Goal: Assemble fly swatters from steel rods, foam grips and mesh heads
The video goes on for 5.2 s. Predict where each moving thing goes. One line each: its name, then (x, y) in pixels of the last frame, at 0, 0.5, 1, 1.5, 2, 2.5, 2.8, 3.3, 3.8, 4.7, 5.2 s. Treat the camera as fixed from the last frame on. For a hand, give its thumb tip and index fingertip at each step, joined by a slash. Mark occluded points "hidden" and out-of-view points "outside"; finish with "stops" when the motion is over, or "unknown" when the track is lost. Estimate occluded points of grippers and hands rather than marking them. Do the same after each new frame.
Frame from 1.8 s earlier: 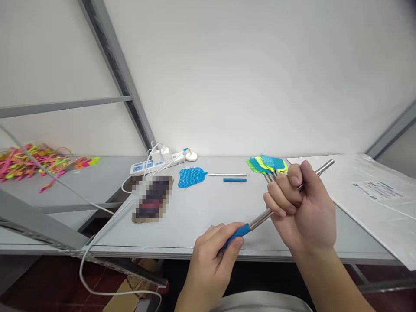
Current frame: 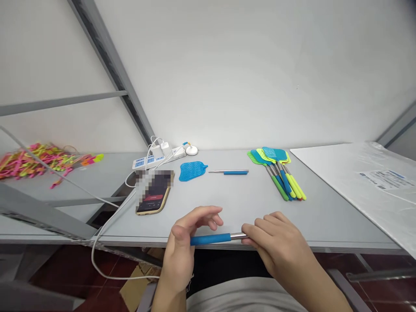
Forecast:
telescopic steel rod: (240, 236) (238, 234) (231, 227) (187, 195) (193, 184) (199, 151) (230, 148) (242, 127) (252, 170) (252, 174) (255, 182)
blue foam grip: (211, 239) (215, 237) (212, 232) (178, 218) (184, 205) (190, 172) (216, 167) hidden hidden hidden (240, 196)
blue mesh swatter head: (192, 171) (192, 171) (192, 171) (192, 171) (188, 171) (187, 163) (230, 139) (281, 131) (281, 138) (282, 150) (279, 161)
left hand: (174, 226)/(221, 213) (183, 220)/(227, 218) (218, 219)/(227, 229) (180, 211)/(190, 206) (187, 193)/(198, 201) (195, 160)/(204, 165) (223, 155)/(232, 163) (243, 132)/(246, 145) (246, 175)/(246, 191) (250, 173)/(244, 192) (253, 179)/(257, 199)
right hand: (248, 233)/(247, 239) (242, 229)/(240, 234) (246, 221)/(231, 221) (194, 175)/(189, 161) (188, 179)/(185, 162) (188, 159)/(189, 159) (229, 133)/(236, 144) (274, 134)/(283, 144) unknown

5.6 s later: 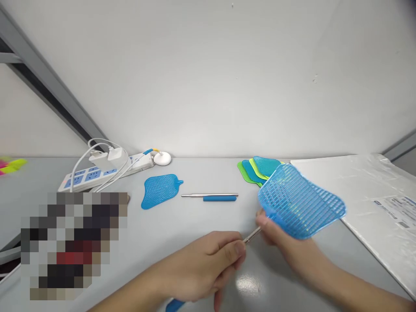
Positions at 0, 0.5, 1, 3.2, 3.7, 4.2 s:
telescopic steel rod: (251, 236) (272, 228) (265, 192) (287, 193) (303, 213) (310, 205)
blue foam grip: (177, 303) (151, 254) (133, 219) (198, 204) (224, 224) (214, 220)
blue mesh swatter head: (300, 202) (344, 196) (372, 159) hidden hidden hidden
left hand: (246, 239)/(235, 268) (244, 243)/(236, 261) (203, 209)/(195, 220) (207, 205)/(197, 211) (220, 220)/(210, 233) (218, 217)/(202, 233)
right hand: (261, 214)/(269, 231) (250, 225)/(260, 246) unknown

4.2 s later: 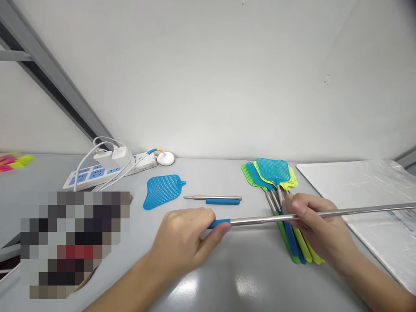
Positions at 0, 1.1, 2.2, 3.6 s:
telescopic steel rod: (322, 214) (284, 204) (291, 191) (253, 192)
blue foam grip: (218, 224) (177, 202) (196, 206) (199, 203)
blue mesh swatter head: hidden hidden (392, 169) (341, 175)
left hand: (222, 221)/(205, 237) (169, 188)/(156, 208) (197, 196)/(180, 216) (201, 195)/(186, 216)
right hand: (291, 204)/(297, 226) (293, 206)/(291, 202) (300, 190)/(296, 186) (328, 172)/(298, 177)

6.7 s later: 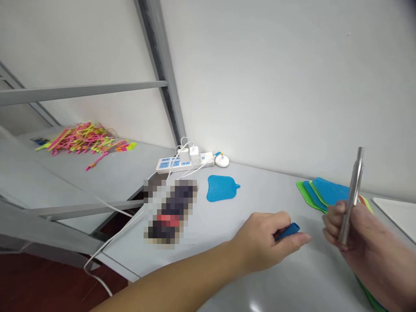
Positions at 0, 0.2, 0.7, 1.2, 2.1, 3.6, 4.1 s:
blue mesh swatter head: (222, 188) (222, 188) (222, 188) (222, 188) (222, 188) (355, 229) (377, 249)
telescopic steel rod: (352, 196) (380, 210) (397, 222) (370, 237) (306, 311) outside outside
blue foam grip: (285, 232) (294, 243) (288, 236) (291, 242) (271, 286) hidden hidden
left hand: (311, 244)/(280, 241) (317, 254)/(299, 251) (307, 242)/(288, 247) (310, 250)/(289, 252) outside/(259, 304) outside outside
right hand: (348, 216)/(330, 218) (340, 221)/(330, 218) (332, 227)/(329, 230) (307, 242)/(302, 237) (308, 293)/outside (351, 241)/(328, 265) (371, 257)/(355, 284)

